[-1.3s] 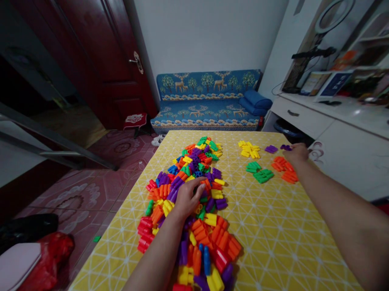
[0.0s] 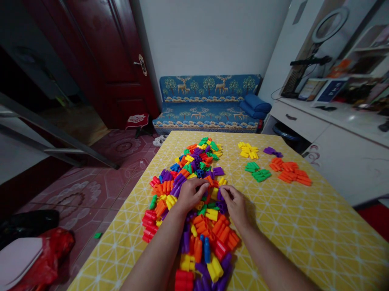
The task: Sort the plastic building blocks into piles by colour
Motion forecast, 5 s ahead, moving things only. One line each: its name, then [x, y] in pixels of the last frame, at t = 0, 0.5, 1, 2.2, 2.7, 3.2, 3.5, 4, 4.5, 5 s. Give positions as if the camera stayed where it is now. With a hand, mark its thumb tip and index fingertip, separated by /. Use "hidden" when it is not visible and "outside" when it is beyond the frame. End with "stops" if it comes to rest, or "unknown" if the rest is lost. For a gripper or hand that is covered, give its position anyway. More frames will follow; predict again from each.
purple building block: [221, 200] [223, 206] [222, 205] [258, 158] [269, 150] stops
purple building block: [223, 208] [232, 207] stops
right hand: [222, 188]/[220, 189] [224, 215]/[219, 202] [224, 212]/[219, 201] [255, 156]/[257, 156] [258, 154]/[263, 150] [249, 187]/[247, 184] [234, 213]/[230, 198] [233, 212]/[229, 203] [246, 153]/[252, 148] [239, 145]/[243, 143]

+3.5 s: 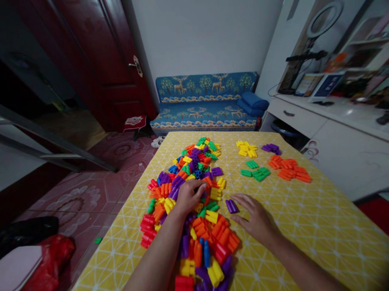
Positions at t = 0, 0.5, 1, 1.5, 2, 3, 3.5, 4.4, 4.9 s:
purple building block: [232, 206] [233, 207] [233, 206] [233, 206] [233, 206] [231, 205] [265, 167] [285, 143] [285, 143]
right hand: [234, 213]/[230, 198] [233, 213]/[229, 203] [245, 152]/[250, 146] [237, 143]/[242, 141] [205, 144]/[208, 144] [230, 200]/[229, 194] [262, 171]/[263, 164] [273, 168]/[273, 161] [224, 223]/[216, 203]

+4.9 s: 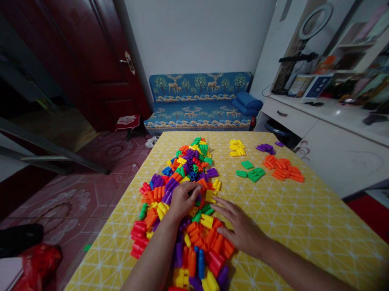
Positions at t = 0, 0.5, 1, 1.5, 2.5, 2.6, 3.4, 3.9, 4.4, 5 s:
yellow building block: [211, 196] [209, 198] [215, 206] [217, 207] [219, 203] [219, 203] [219, 204] [223, 209] [223, 209] [235, 148]
yellow building block: [217, 185] [217, 185] [218, 187] [220, 192] [227, 202] [227, 202] [226, 208] [239, 210] stops
right hand: [220, 226]/[211, 206] [215, 200]/[212, 199] [217, 188]/[212, 179] [218, 212]/[213, 204] [220, 200]/[219, 197] [220, 200]/[219, 197] [220, 208]/[214, 195] [226, 196]/[221, 187] [228, 210]/[225, 204] [234, 144]/[237, 143]

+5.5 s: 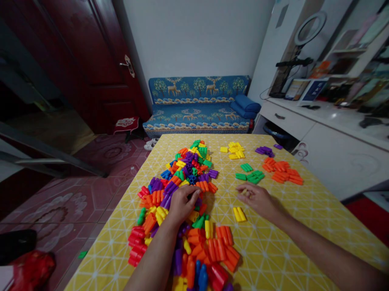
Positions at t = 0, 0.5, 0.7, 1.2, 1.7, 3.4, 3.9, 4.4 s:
yellow building block: [239, 214] [236, 180] [234, 154] [233, 156] hidden hidden hidden hidden
purple building block: [213, 174] [213, 174] [213, 174] [213, 174] [205, 178] [273, 147] hidden hidden
left hand: [199, 190]/[202, 192] [199, 190]/[202, 192] [199, 190]/[202, 192] [199, 190]/[202, 192] [197, 189]/[200, 184] [201, 191]/[205, 190] stops
right hand: [239, 195]/[236, 190] [233, 183]/[230, 178] [231, 155]/[232, 153] [227, 181]/[223, 174] [201, 181]/[199, 174] [266, 144]/[268, 145] unknown

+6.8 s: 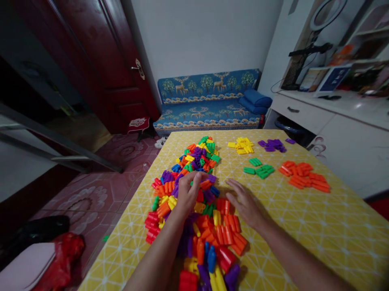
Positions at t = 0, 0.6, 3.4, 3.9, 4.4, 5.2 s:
left hand: [201, 173]/[208, 177] [209, 179]/[213, 175] unknown
right hand: [229, 192]/[227, 180] [225, 193]/[220, 189] [218, 204]/[216, 199] [218, 204]/[216, 199] [218, 204]/[215, 200] [223, 196]/[217, 185]

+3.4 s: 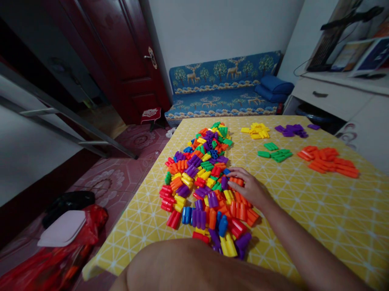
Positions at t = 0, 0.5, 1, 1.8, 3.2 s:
right hand: [230, 181]/[228, 177] [230, 181]/[227, 177] [230, 181]/[227, 177] [236, 173]/[230, 164] [229, 167]/[228, 156]

